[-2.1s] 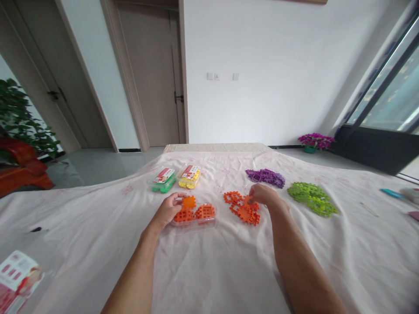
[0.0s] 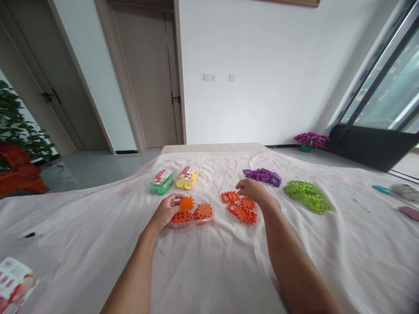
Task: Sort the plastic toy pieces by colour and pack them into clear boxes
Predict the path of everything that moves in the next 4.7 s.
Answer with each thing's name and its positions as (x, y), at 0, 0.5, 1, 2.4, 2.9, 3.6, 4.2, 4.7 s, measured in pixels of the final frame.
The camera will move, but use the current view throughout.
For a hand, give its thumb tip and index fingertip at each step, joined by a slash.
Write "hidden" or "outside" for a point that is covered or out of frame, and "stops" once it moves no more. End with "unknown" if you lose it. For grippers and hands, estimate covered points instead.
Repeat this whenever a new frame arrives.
hollow orange square piece: (230, 197) (230, 197) (230, 197) (230, 197) (228, 195) (202, 193) (185, 211) (180, 216)
left hand: (182, 209)/(185, 197) (181, 209)/(185, 197) (181, 209)/(185, 197) (180, 209)/(185, 196) (180, 209)/(185, 196) (182, 203)/(187, 196) (179, 196)/(188, 196) (184, 205)/(188, 195)
right hand: (239, 193)/(236, 189) (251, 209)/(246, 198) (247, 207)/(246, 202) (248, 206)/(245, 202) (228, 200)/(228, 191) (208, 189)/(208, 192) (188, 204)/(188, 205) (182, 216)/(185, 219)

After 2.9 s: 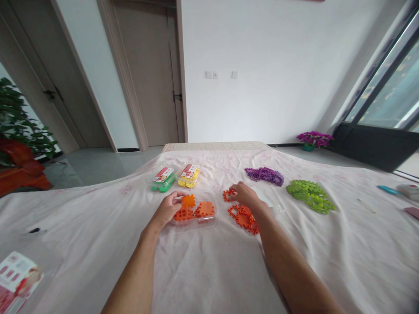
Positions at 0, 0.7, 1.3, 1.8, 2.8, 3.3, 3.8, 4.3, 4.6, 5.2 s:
hollow orange square piece: (230, 194) (204, 191) (187, 209) (182, 213) (187, 213) (187, 213) hidden hidden hidden hidden
hollow orange square piece: hidden hidden (232, 196) (232, 196) (233, 194) (220, 185) (200, 197) (202, 200) stops
left hand: (182, 207)/(187, 194) (185, 201)/(189, 194) (182, 194)/(190, 193) (186, 203)/(190, 193) stops
right hand: (230, 198)/(231, 189) (211, 187)/(210, 190) (191, 202)/(190, 203) (184, 214)/(188, 216) (234, 198)/(235, 195) (223, 183)/(217, 180) (203, 191)/(200, 190) (205, 193)/(200, 195) (207, 193)/(202, 196) (239, 199)/(235, 193)

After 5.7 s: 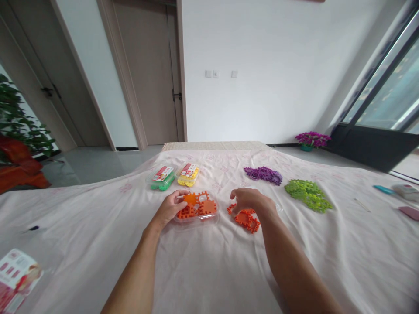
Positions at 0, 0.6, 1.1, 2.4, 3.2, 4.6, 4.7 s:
solid orange square piece: (242, 218) (241, 215) (221, 185) (193, 200) stops
hollow orange square piece: (234, 210) (234, 210) (234, 210) (234, 210) (234, 210) (214, 198) (210, 199)
right hand: (235, 218)/(231, 199) (241, 218)/(238, 209) (222, 181)/(220, 178) (196, 194)/(190, 193) (225, 189)/(220, 186) (216, 194)/(210, 194) (214, 196)/(208, 195)

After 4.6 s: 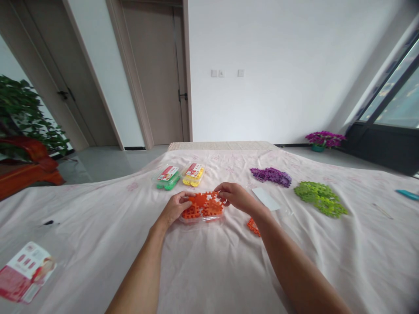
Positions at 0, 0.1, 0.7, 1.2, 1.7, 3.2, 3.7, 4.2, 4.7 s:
hollow orange square piece: (219, 199) (215, 200) (211, 204) (213, 207) stops
solid orange square piece: (253, 209) (253, 209) (253, 209) (253, 209) (249, 208) (190, 210) stops
hollow orange square piece: (254, 227) (254, 227) (254, 227) (254, 227) (254, 227) (254, 227) (254, 227) (254, 227) (238, 190)
right hand: (221, 195)/(215, 194) (219, 197)/(213, 196) (218, 203)/(213, 200) (236, 195)/(230, 191) (254, 217)/(246, 203) (191, 212)/(193, 216) (221, 201)/(218, 197) (257, 222)/(248, 215) (244, 186)/(238, 182)

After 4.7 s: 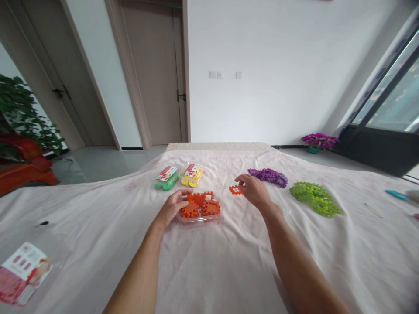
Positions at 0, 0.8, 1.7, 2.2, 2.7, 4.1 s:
hollow orange square piece: (236, 189) (230, 190) (194, 204) (197, 203) hidden hidden
left hand: (189, 203)/(192, 191) (190, 203)/(192, 190) (188, 195)/(190, 185) (191, 205)/(192, 186) (184, 195)/(184, 184) (185, 197)/(182, 190)
right hand: (242, 186)/(236, 182) (230, 194)/(230, 189) (192, 214)/(187, 196) (208, 188)/(206, 180) (254, 203)/(263, 195) (278, 196)/(273, 192)

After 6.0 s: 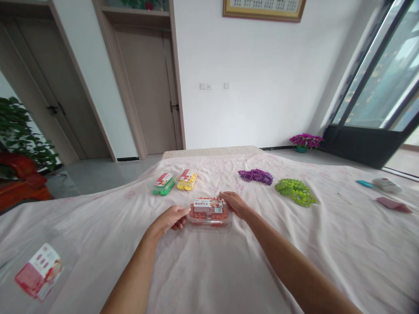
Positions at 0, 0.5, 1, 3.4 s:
right hand: (220, 194)/(221, 200) (223, 194)/(228, 201) (225, 193)/(222, 201) (228, 198)/(226, 193)

